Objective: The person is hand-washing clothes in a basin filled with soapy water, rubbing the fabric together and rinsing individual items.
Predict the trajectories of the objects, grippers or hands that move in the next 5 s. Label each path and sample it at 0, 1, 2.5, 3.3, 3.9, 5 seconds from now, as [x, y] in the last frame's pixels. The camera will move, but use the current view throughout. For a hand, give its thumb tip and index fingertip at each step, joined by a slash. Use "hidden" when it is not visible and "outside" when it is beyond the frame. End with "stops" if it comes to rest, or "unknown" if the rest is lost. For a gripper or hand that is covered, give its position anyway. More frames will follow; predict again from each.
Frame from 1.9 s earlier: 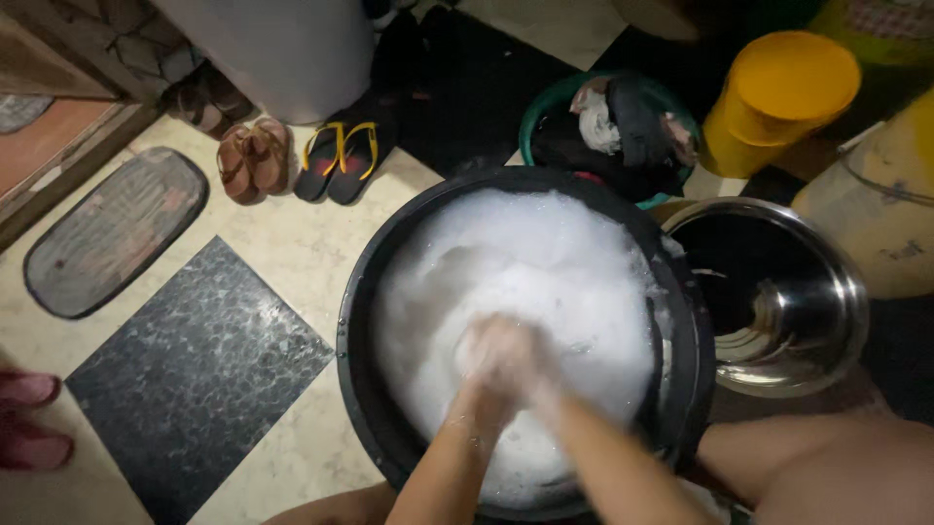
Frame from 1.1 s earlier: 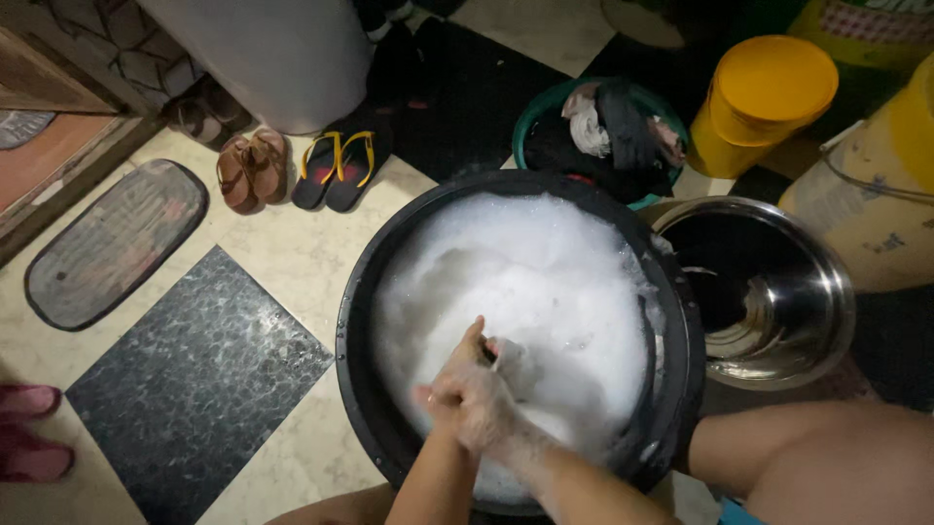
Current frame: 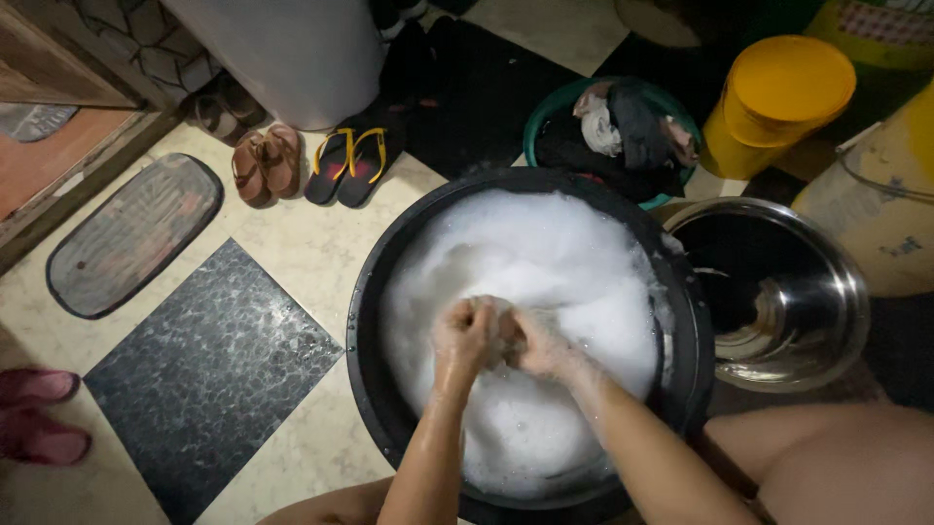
pale gray-green garment: [502, 332] [513, 373] hidden [529, 327] hidden hidden
left hand: [488, 304]/[489, 321] [493, 322]/[516, 326] [529, 384]/[535, 381] [468, 308]/[487, 307] [494, 321]/[516, 326] [432, 297]/[477, 303]
right hand: [509, 352]/[501, 325] [478, 307]/[487, 301] [534, 427]/[537, 431] [554, 308]/[545, 316] [492, 327]/[502, 326] [477, 343]/[475, 324]

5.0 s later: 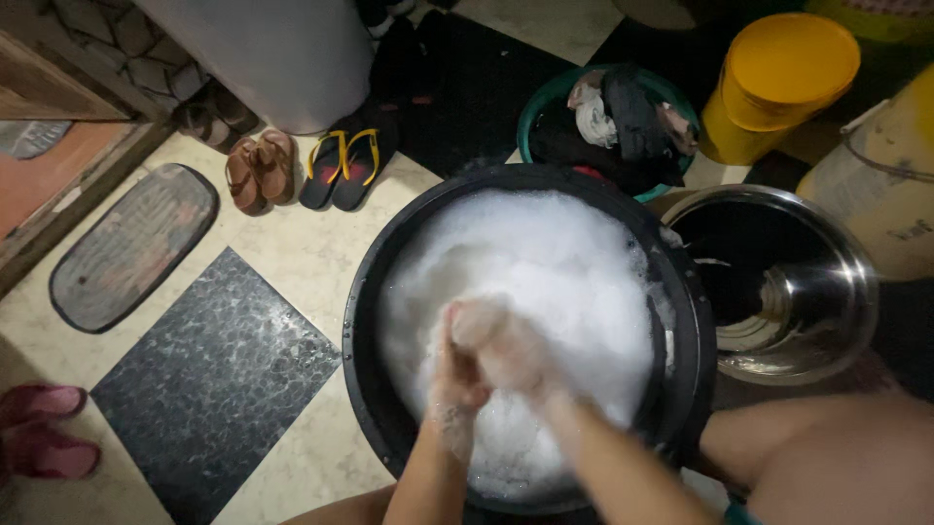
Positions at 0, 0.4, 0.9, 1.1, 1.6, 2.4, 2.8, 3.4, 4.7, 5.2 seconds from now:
pale gray-green garment: hidden [522, 368] [519, 338] [522, 356] [518, 365] [503, 368] [511, 355] [516, 370] [525, 342] [492, 337]
left hand: [428, 304]/[474, 307] [489, 316]/[523, 322] [457, 312]/[479, 317] [497, 381]/[483, 385] [515, 362]/[515, 367] [476, 343]/[505, 330] [487, 338]/[509, 336] [496, 337]/[507, 314] [502, 336]/[493, 339] [429, 307]/[456, 301]
right hand: [477, 347]/[475, 327] [498, 314]/[500, 297] [566, 306]/[566, 295] [579, 325]/[581, 317] [510, 365]/[503, 355] [479, 360]/[473, 340] [471, 379]/[465, 355] [550, 346]/[534, 333] [531, 285]/[530, 272] [547, 330]/[537, 320]

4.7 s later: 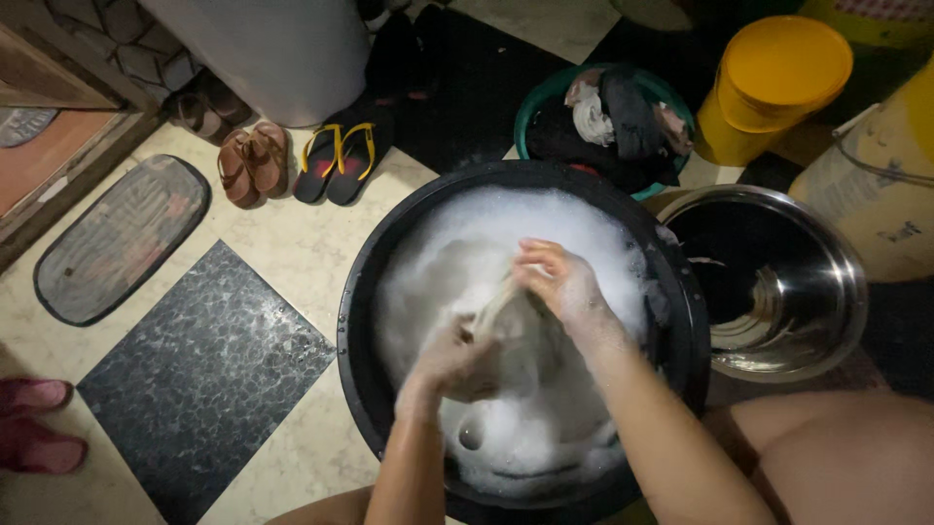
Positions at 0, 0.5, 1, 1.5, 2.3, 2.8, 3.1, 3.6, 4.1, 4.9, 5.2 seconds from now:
pale gray-green garment: [518, 332] [485, 328] [512, 335] [526, 357] [489, 306] [497, 356] [488, 337] [504, 354] [523, 358] [504, 337] [496, 328]
left hand: [496, 327]/[485, 330] [422, 297]/[450, 291] [508, 328]/[532, 325] [500, 320]/[514, 328] [423, 295]/[473, 279] [493, 313]/[520, 315] [477, 313]/[499, 317] [520, 422]/[509, 416] [525, 349]/[529, 341] [486, 328]/[513, 322] [481, 327]/[506, 322]
right hand: [524, 276]/[523, 263] [540, 322]/[530, 312] [509, 317]/[507, 308] [538, 320]/[532, 316] [527, 306]/[506, 284] [489, 312]/[497, 302] [496, 320]/[501, 305] [551, 334]/[555, 325] [522, 339]/[513, 344] [479, 328]/[473, 315] [463, 344]/[464, 327]

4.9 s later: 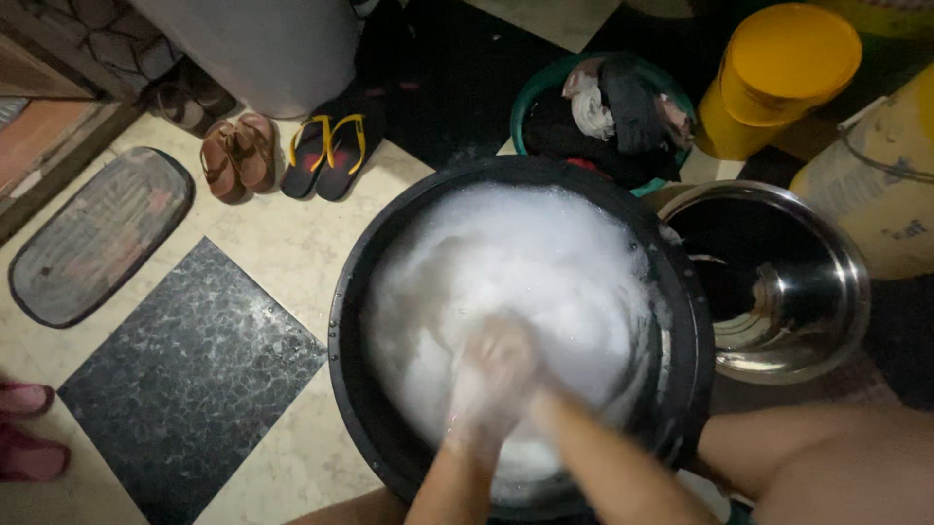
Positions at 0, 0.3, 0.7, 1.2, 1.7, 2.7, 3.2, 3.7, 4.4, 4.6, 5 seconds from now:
pale gray-green garment: [504, 342] [496, 332] [510, 328] [474, 309] [491, 344] [509, 331] [509, 353] [503, 332] [516, 352] [518, 328] [524, 336]
left hand: [485, 333]/[513, 326] [480, 331]/[506, 327] [462, 320]/[500, 321] [367, 306]/[441, 293] [479, 338]/[523, 335] [433, 296]/[494, 296] [472, 329]/[519, 324] [477, 320]/[503, 327] [513, 418]/[506, 430] [514, 418]/[507, 430] [465, 310]/[480, 302]
right hand: [479, 332]/[473, 320] [462, 349]/[463, 332] [563, 280]/[570, 269] [531, 328]/[538, 302] [491, 346]/[490, 321] [532, 362]/[521, 319] [484, 359]/[475, 333] [472, 356]/[472, 350] [500, 348]/[498, 333] [502, 351]/[500, 340] [539, 296]/[537, 290]

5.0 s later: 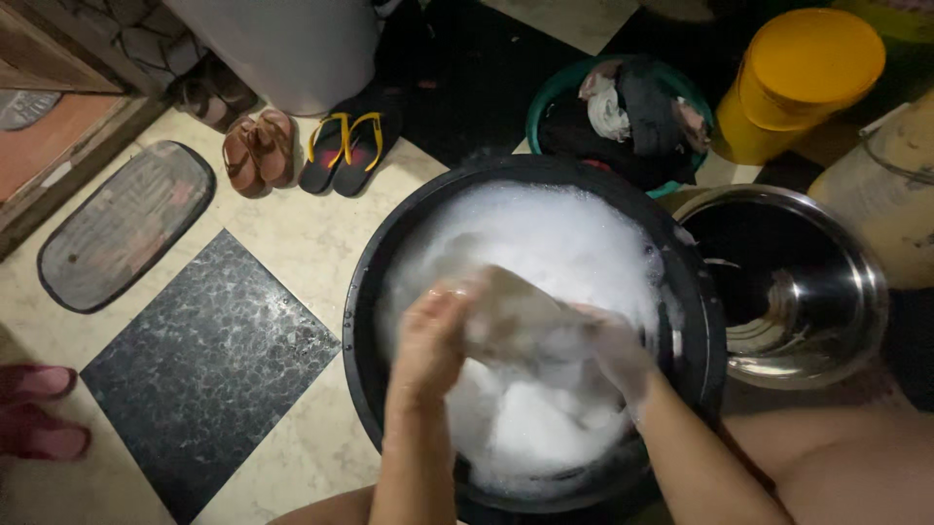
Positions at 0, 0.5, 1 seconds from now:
pale gray-green garment: [522, 324] [507, 339] [513, 353]
left hand: [464, 296]/[480, 290] [494, 328]/[518, 327] [494, 325]/[522, 332]
right hand: [538, 285]/[537, 279] [471, 347]/[473, 341] [483, 360]/[487, 358]

